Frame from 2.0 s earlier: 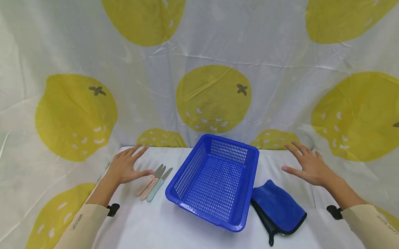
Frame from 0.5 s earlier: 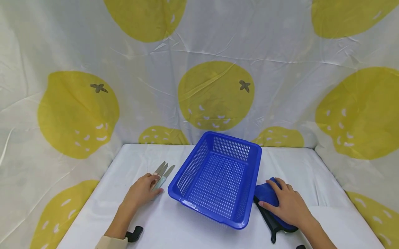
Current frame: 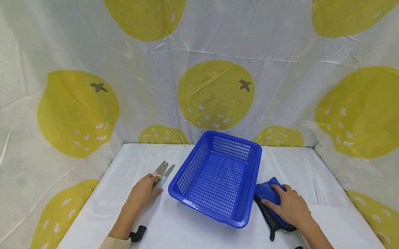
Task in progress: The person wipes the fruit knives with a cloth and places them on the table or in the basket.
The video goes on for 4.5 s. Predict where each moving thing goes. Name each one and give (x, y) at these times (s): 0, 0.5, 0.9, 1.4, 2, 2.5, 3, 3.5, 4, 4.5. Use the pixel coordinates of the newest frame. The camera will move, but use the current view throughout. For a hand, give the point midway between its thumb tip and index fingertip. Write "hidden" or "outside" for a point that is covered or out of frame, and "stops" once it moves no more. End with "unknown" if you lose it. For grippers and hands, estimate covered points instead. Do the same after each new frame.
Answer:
fruit knife with light blue handle: (162, 181) (165, 182) (165, 180) (164, 167) (171, 157) (185, 154) (202, 157) (210, 160) (206, 164) (207, 164)
blue and black cloth: (274, 203) (273, 204) (274, 204) (277, 194) (273, 174) (258, 167) (243, 164) (232, 167) (224, 171) (223, 169)
left hand: (157, 186) (159, 187) (158, 183) (157, 170) (167, 158) (181, 155) (197, 159) (206, 162) stops
right hand: (264, 195) (262, 196) (264, 195) (271, 183) (270, 166) (254, 158) (240, 156) (226, 161) (216, 167) (217, 165)

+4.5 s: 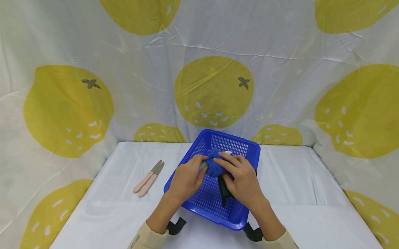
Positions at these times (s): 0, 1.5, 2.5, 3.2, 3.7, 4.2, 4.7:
blue and black cloth: (220, 172) (220, 171) (225, 168) (241, 158) (226, 165) (218, 172) (221, 168)
right hand: (214, 166) (215, 166) (220, 163) (237, 153) (222, 162) (211, 167) (216, 164)

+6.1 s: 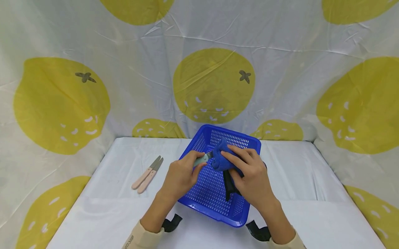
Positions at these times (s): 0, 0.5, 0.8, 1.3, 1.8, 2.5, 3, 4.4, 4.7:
blue and black cloth: (226, 165) (219, 169) (220, 168) (228, 164) (244, 155) (226, 167) (220, 170) (243, 157) (240, 158)
right hand: (222, 161) (214, 165) (216, 163) (224, 159) (241, 150) (222, 162) (215, 166) (240, 153) (237, 155)

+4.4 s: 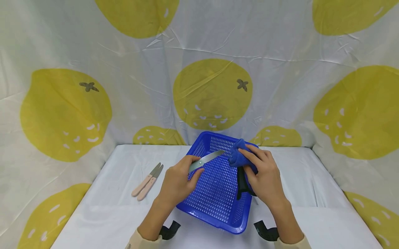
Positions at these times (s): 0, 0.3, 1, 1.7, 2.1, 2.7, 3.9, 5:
fruit knife with light blue handle: (201, 162) (201, 162) (203, 168) (203, 173) (207, 170) (207, 171) (205, 173) (207, 169)
blue and black cloth: (241, 162) (238, 163) (221, 174) (219, 176) (227, 170) (241, 161) (222, 175) (237, 165)
left hand: (196, 165) (197, 165) (201, 170) (201, 174) stops
right hand: (238, 159) (235, 160) (216, 170) (213, 173) (224, 165) (239, 159) (216, 171) (233, 161)

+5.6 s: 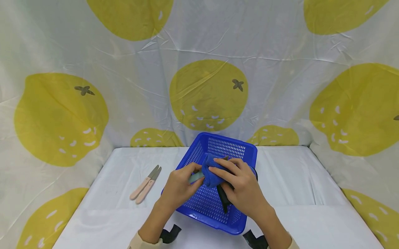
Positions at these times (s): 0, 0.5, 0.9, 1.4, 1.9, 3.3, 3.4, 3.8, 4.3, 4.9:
fruit knife with light blue handle: (200, 175) (202, 173) (205, 171) (206, 170) (204, 170) (206, 170) (207, 171) (207, 171) (200, 175) (205, 172)
blue and black cloth: (217, 178) (219, 176) (225, 171) (238, 163) (223, 173) (234, 166) (237, 164) (233, 167) (217, 178) (221, 175)
right hand: (211, 175) (214, 172) (222, 166) (235, 159) (218, 169) (229, 161) (233, 159) (230, 163) (212, 175) (216, 171)

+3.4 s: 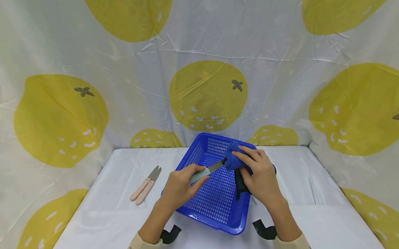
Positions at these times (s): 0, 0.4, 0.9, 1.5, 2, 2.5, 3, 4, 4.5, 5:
fruit knife with light blue handle: (207, 171) (207, 171) (200, 175) (204, 172) (206, 171) (202, 168) (198, 167) (193, 182) stops
blue and black cloth: (237, 164) (233, 167) (217, 178) (221, 175) (232, 167) (239, 163) (239, 164) stops
left hand: (201, 176) (201, 175) (199, 175) (201, 175) (201, 175) (197, 173) (193, 170) (190, 170) (157, 161) (141, 176)
right hand: (233, 160) (229, 163) (211, 176) (215, 171) (228, 163) (237, 159) (237, 160) (233, 162) stops

